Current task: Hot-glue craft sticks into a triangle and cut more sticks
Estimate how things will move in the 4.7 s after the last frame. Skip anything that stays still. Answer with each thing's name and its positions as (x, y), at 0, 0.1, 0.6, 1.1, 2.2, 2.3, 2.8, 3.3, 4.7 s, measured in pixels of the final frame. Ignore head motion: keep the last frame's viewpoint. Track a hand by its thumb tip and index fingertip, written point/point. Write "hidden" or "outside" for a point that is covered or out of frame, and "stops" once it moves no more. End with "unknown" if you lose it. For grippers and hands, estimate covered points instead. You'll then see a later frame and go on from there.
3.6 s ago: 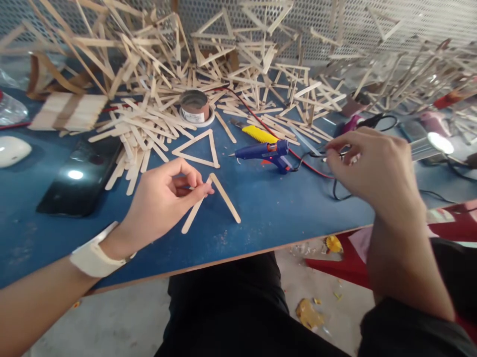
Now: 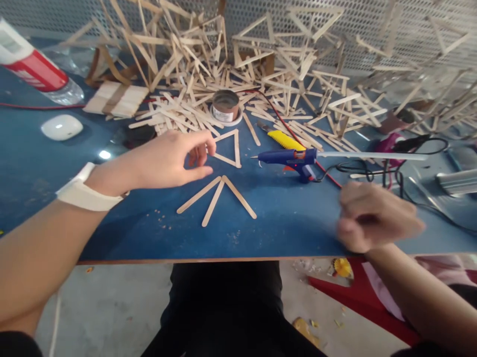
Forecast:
V-shaped pair of glued craft sticks: (225, 181) (225, 181) (229, 183) (240, 192) (227, 179) (228, 179) (226, 179) (239, 189) (240, 189)
single wooden craft stick: (199, 194) (199, 194) (205, 180) (224, 200) (239, 207) (240, 207) (233, 210) (227, 213) (237, 215)
left hand: (213, 169)/(209, 162) (214, 181)/(205, 174) (208, 179)/(205, 183) (229, 202)/(217, 205) (237, 209)/(240, 214) (237, 208)/(240, 214) (248, 208)/(247, 215) (224, 212)/(222, 223) (216, 219)/(222, 228)
right hand: (319, 215)/(330, 210) (275, 216)/(294, 219) (238, 193)/(247, 195) (247, 208)/(249, 197) (263, 206)/(261, 199) (262, 206)/(260, 199) (262, 206)/(261, 197) (245, 207)/(243, 211) (261, 203)/(248, 208)

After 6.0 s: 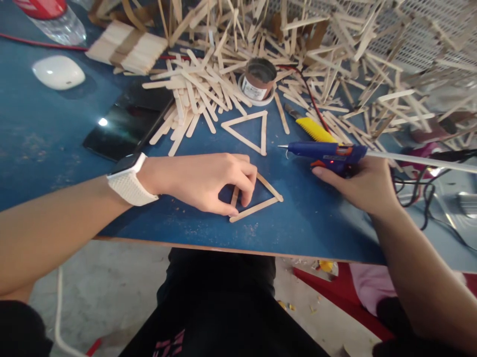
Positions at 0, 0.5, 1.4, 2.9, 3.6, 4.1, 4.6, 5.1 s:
blue hot glue gun: (332, 154) (340, 147) (288, 196) (272, 204) (264, 201) (266, 203) (271, 204) (271, 203)
long translucent glue stick: (423, 161) (442, 153) (370, 177) (342, 196) (334, 196) (336, 198) stops
left hand: (235, 210)/(237, 213) (247, 194)/(240, 203) (241, 191)/(238, 193) stops
right hand: (312, 168)/(316, 163) (307, 162)/(313, 159) (295, 220)/(289, 206) (264, 218)/(289, 218) (268, 217)/(276, 209) (270, 220)/(279, 211) (271, 219)/(285, 214) (270, 217)/(285, 214)

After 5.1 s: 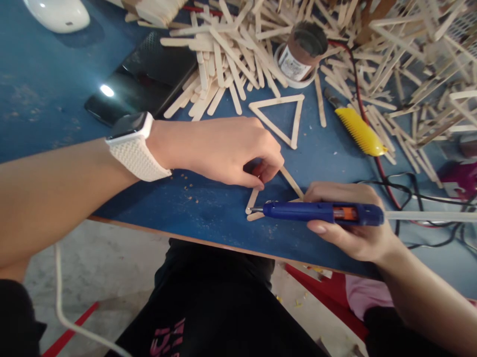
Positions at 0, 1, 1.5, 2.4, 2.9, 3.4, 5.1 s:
V-shaped pair of glued craft sticks: (286, 175) (269, 157) stops
long translucent glue stick: (432, 216) (438, 216) (454, 217) (460, 216) (461, 214) (463, 213) (469, 214)
right hand: (300, 222)/(311, 219) (296, 220)/(306, 219) (293, 226)/(306, 223) (293, 223)/(306, 221) (296, 220)/(309, 220) (299, 219)/(307, 218) (299, 232)/(307, 221)

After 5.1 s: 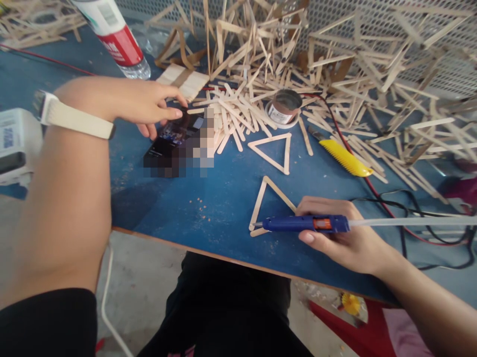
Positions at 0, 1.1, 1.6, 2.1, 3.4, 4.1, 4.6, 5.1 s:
V-shaped pair of glued craft sticks: (267, 181) (267, 181) (267, 181) (267, 181) (281, 192) stops
blue hot glue gun: (309, 223) (310, 223) (308, 222) (310, 222) (314, 223) (316, 223) (318, 226) (319, 226)
long translucent glue stick: (415, 221) (416, 220) (427, 215) (417, 218) (390, 220) (387, 220) (386, 225) (385, 224)
right hand: (291, 241)/(303, 234) (291, 234)/(303, 234) (289, 233)/(306, 233) (293, 232)/(306, 233) (292, 231)/(304, 233) (288, 234)/(316, 238) (291, 230)/(308, 239) (291, 230)/(312, 240)

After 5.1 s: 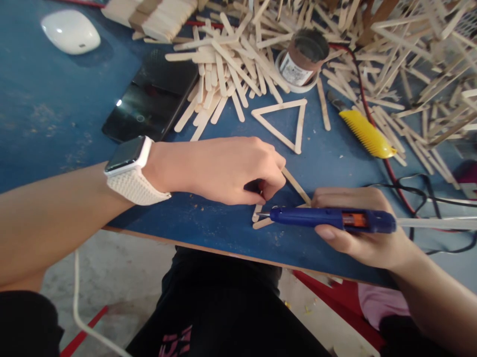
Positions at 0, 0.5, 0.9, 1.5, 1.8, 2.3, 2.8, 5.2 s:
blue hot glue gun: (337, 219) (338, 219) (339, 219) (339, 221) (338, 222) (338, 223) (340, 222) (376, 214)
long translucent glue stick: (438, 223) (436, 222) (436, 223) (436, 224) (436, 225) (438, 227) (439, 226) outside
right hand: (303, 224)/(323, 233) (303, 222)/(327, 232) (304, 222)/(328, 232) (302, 229)/(327, 233) (302, 232)/(297, 226) (300, 238)/(291, 224) (304, 233)/(305, 228) (349, 227)/(332, 218)

